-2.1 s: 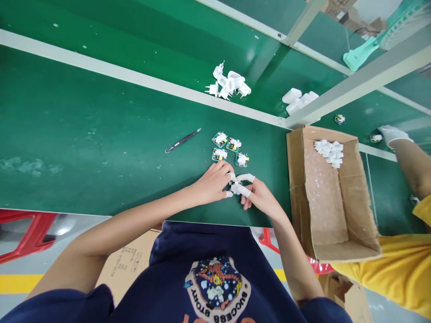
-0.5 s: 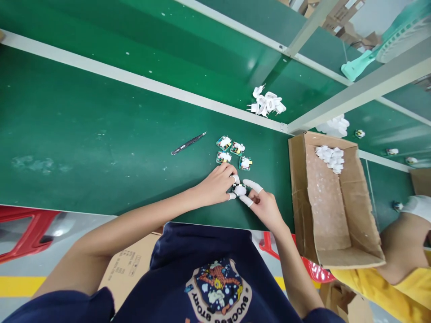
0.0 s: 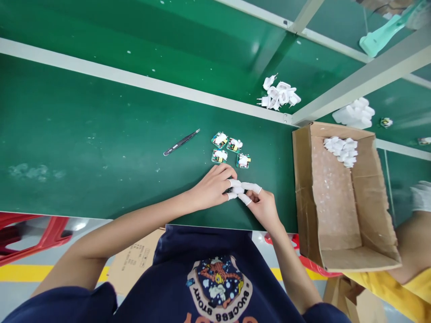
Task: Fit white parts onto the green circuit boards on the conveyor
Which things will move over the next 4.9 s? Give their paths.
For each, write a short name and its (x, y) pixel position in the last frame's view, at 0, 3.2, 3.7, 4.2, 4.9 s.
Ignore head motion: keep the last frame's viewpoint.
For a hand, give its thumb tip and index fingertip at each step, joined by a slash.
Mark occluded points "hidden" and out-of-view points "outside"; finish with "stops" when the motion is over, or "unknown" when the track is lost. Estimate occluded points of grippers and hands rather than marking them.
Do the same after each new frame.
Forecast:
green circuit board with white cap: (237, 188) hidden hidden (236, 204) (232, 202)

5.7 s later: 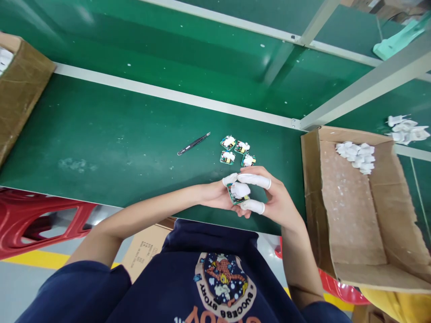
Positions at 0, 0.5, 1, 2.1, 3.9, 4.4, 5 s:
green circuit board with white cap: (238, 192) (241, 190) (243, 194) (252, 177) (309, 93) stops
green circuit board: (228, 157) (228, 157) (228, 157) (228, 157) (230, 163) (230, 173) (235, 191)
small white plastic part: hidden hidden hidden hidden hidden (365, 159) (286, 209)
left hand: (238, 174)/(246, 210) (240, 178)/(240, 210) (234, 187)/(243, 215) (242, 188)/(250, 198) (233, 168)/(235, 151) (231, 182)/(228, 166) (226, 192)/(226, 183)
right hand: (240, 204)/(238, 180) (239, 203)/(239, 187) (268, 191)/(241, 171) (241, 208)/(241, 176) (363, 156)/(369, 142) (359, 158)/(379, 157) (292, 206)/(299, 204)

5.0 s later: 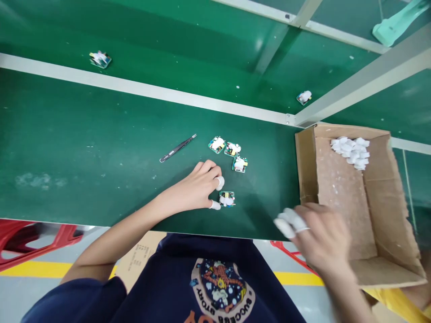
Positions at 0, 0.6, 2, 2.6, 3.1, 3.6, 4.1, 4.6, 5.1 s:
small white plastic part: (279, 220) (252, 209) (233, 195) (234, 198) (234, 201) (235, 199) stops
left hand: (217, 202)/(216, 192) (224, 198)/(232, 191) (228, 200)/(226, 199) (226, 198)/(225, 193) (225, 198)/(224, 197) (227, 199)/(224, 199) (227, 200)/(226, 197) (228, 195)/(232, 189) (229, 198)/(230, 185)
right hand: (286, 217)/(293, 214) (255, 212)/(251, 201) (234, 196)/(235, 193) (233, 198)/(237, 197) (237, 207)/(236, 196) (238, 205)/(236, 197) (234, 201)/(240, 200) (237, 199)/(237, 196) (235, 197)/(239, 193)

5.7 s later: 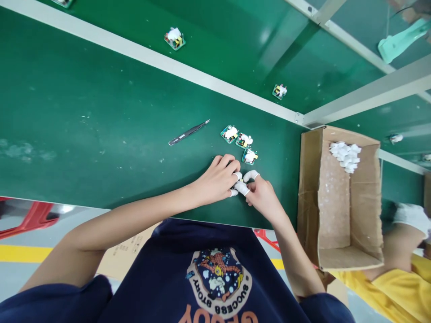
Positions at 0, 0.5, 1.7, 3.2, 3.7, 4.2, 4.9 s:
right hand: (239, 186)/(245, 184) (239, 190)/(242, 180) (243, 201)/(242, 190) (242, 193)/(246, 180) (244, 189)/(244, 184) (242, 196)/(244, 179) (246, 189)/(244, 179)

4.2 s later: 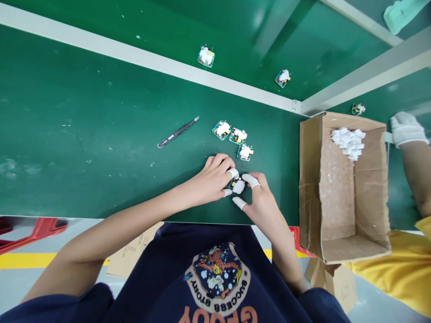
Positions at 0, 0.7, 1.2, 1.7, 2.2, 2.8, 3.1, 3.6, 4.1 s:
green circuit board: (237, 186) (236, 186) (231, 181) (229, 177) (234, 180) (240, 188) (242, 190) (249, 203) (249, 191)
small white plastic part: (238, 187) (238, 187) (234, 182) (230, 177) (234, 180) (242, 187) (243, 190) (249, 199) (251, 189)
left hand: (226, 186)/(233, 180) (228, 187)/(233, 179) (220, 181)/(228, 176) (217, 173)/(226, 170) (218, 176)/(231, 172) (225, 183)/(238, 176) (232, 191)/(242, 190) (245, 202)/(254, 190) (249, 213)/(258, 176)
right hand: (239, 194)/(240, 177) (242, 188)/(240, 178) (230, 183)/(233, 178) (233, 172)/(234, 170) (235, 186)/(234, 172) (235, 197)/(237, 178) (240, 196)/(240, 183) (251, 214)/(246, 201) (247, 201)/(254, 183)

